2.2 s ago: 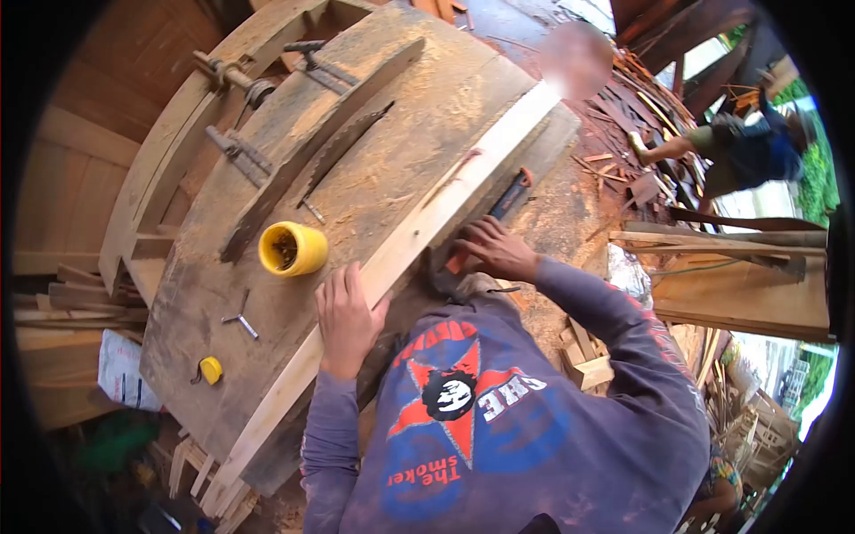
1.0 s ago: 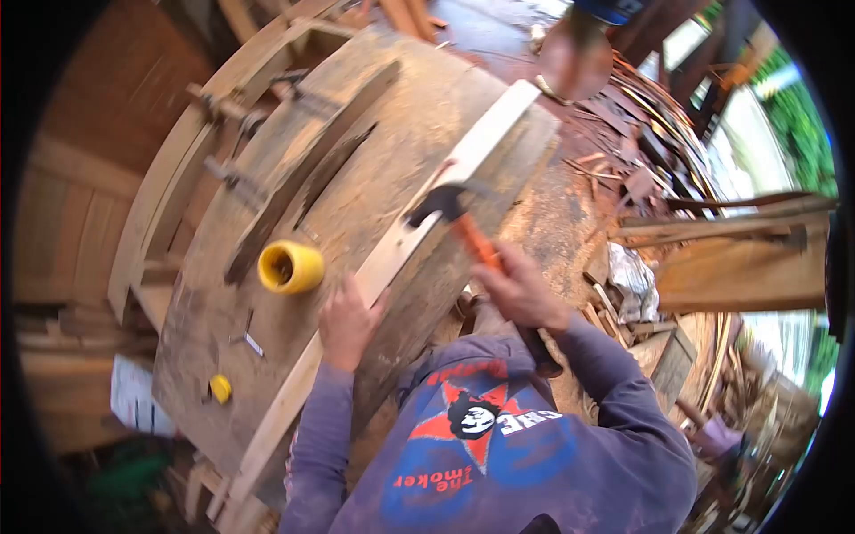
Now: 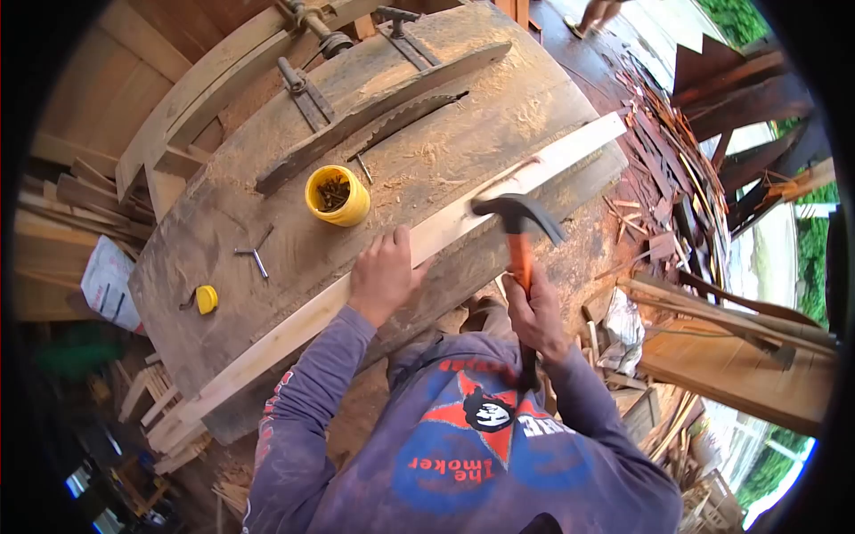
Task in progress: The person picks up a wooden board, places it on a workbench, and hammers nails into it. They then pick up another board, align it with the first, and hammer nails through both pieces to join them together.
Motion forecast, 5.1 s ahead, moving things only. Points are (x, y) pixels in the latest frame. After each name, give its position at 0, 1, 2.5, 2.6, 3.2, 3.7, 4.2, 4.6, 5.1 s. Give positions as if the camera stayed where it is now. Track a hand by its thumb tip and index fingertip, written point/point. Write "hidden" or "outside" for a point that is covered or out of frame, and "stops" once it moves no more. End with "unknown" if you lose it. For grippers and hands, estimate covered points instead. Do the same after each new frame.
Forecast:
claw hammer with orange and black handle: (521, 267) (696, 395) (613, 285) (758, 404) (706, 342) (725, 260) (619, 187) (756, 174) (766, 155)
long pale wooden board: (398, 256) (368, 279) (363, 274) (361, 278) (397, 260) (460, 212) (502, 185) (489, 199) (486, 200)
left hand: (426, 256)/(402, 237) (423, 259)/(401, 238) (402, 244)/(395, 230) (401, 243)/(395, 230) (445, 233)/(441, 217) (524, 193)/(510, 168) (545, 178)/(525, 158) stops
right hand: (553, 269)/(551, 261) (701, 373)/(686, 323) (602, 309)/(575, 280) (728, 454)/(710, 324) (731, 382)/(662, 323) (745, 266)/(702, 253) (624, 189)/(615, 201) (750, 185)/(714, 169) (781, 168)/(742, 152)

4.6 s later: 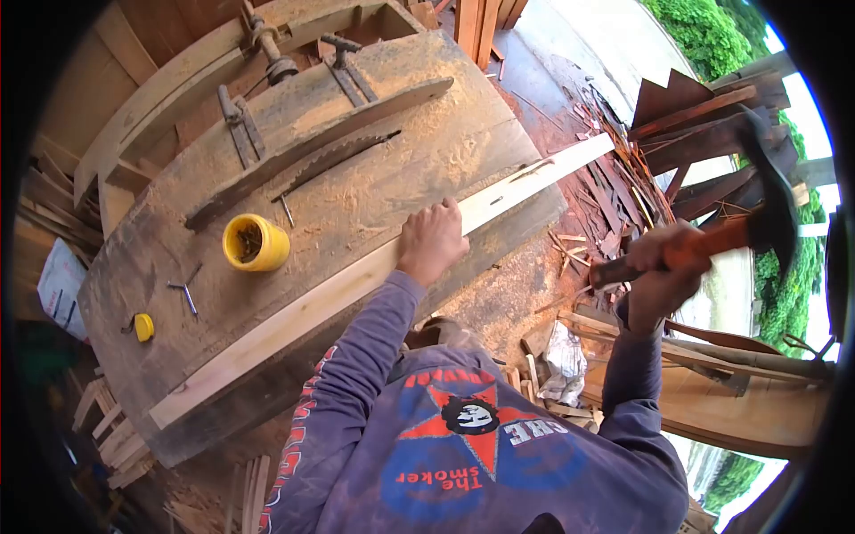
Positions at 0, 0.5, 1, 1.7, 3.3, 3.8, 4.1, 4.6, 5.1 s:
claw hammer with orange and black handle: (701, 247) (718, 225) (629, 217) (741, 237) (520, 264) (733, 324) (557, 242) (521, 268) (563, 285)
long pale wooden board: (401, 254) (399, 254) (398, 254) (401, 252) (403, 250) (405, 251) (407, 246) (405, 251) (396, 236)
right hand: (690, 262)/(648, 237) (735, 241)/(687, 220) (640, 220)/(606, 234) (755, 257)/(704, 231) (528, 249)/(525, 273) (707, 312)/(659, 267) (565, 231)/(544, 271) (547, 268)/(529, 291) (572, 280)/(544, 311)

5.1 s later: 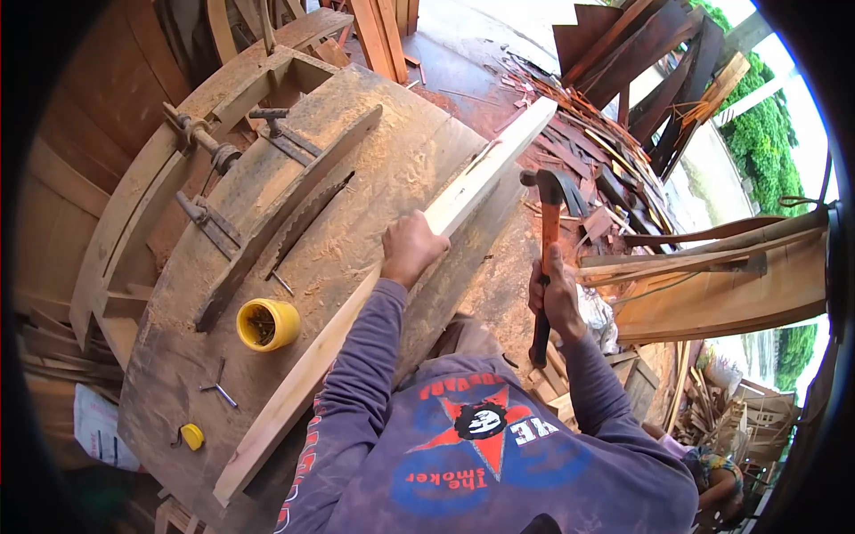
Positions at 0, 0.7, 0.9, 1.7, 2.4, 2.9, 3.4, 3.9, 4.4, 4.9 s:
claw hammer with orange and black handle: (549, 248) (541, 223) (535, 206) (531, 208) (474, 215) (529, 211) (663, 168) (664, 181) (668, 181) (561, 165)
long pale wooden board: (387, 267) (428, 225) (425, 222) (427, 247) (413, 247) (404, 263) (393, 282) stops
left hand: (443, 241)/(416, 220) (404, 291)/(368, 285) (404, 294)/(367, 283) (390, 325)/(359, 313) (397, 309)/(365, 287) (424, 265)/(405, 246) stops
right hand: (555, 241)/(542, 278) (541, 220)/(557, 237) (537, 202)/(551, 217) (523, 199)/(539, 215) (466, 200)/(475, 213) (513, 224)/(514, 226) (617, 171)/(591, 182) (647, 196)/(600, 193) (657, 194)/(606, 199) (549, 172)/(549, 194)

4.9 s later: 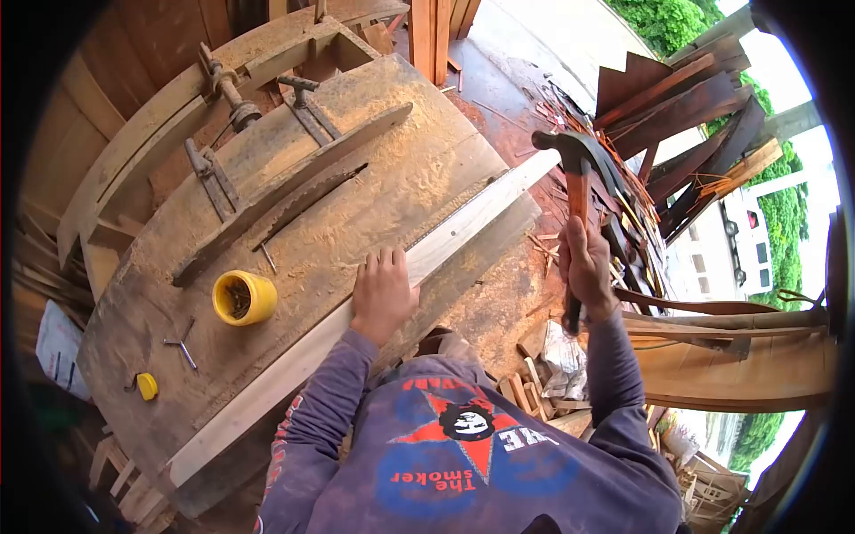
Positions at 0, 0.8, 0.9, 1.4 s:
claw hammer with orange and black handle: (577, 214) (380, 221) stops
long pale wooden board: (381, 288) (411, 253) (412, 247) (472, 212)
left hand: (413, 283)/(398, 254) (339, 349)/(313, 322) stops
right hand: (565, 220)/(559, 241) (424, 209)/(416, 189) (465, 176)/(460, 153) (560, 140)/(557, 147)

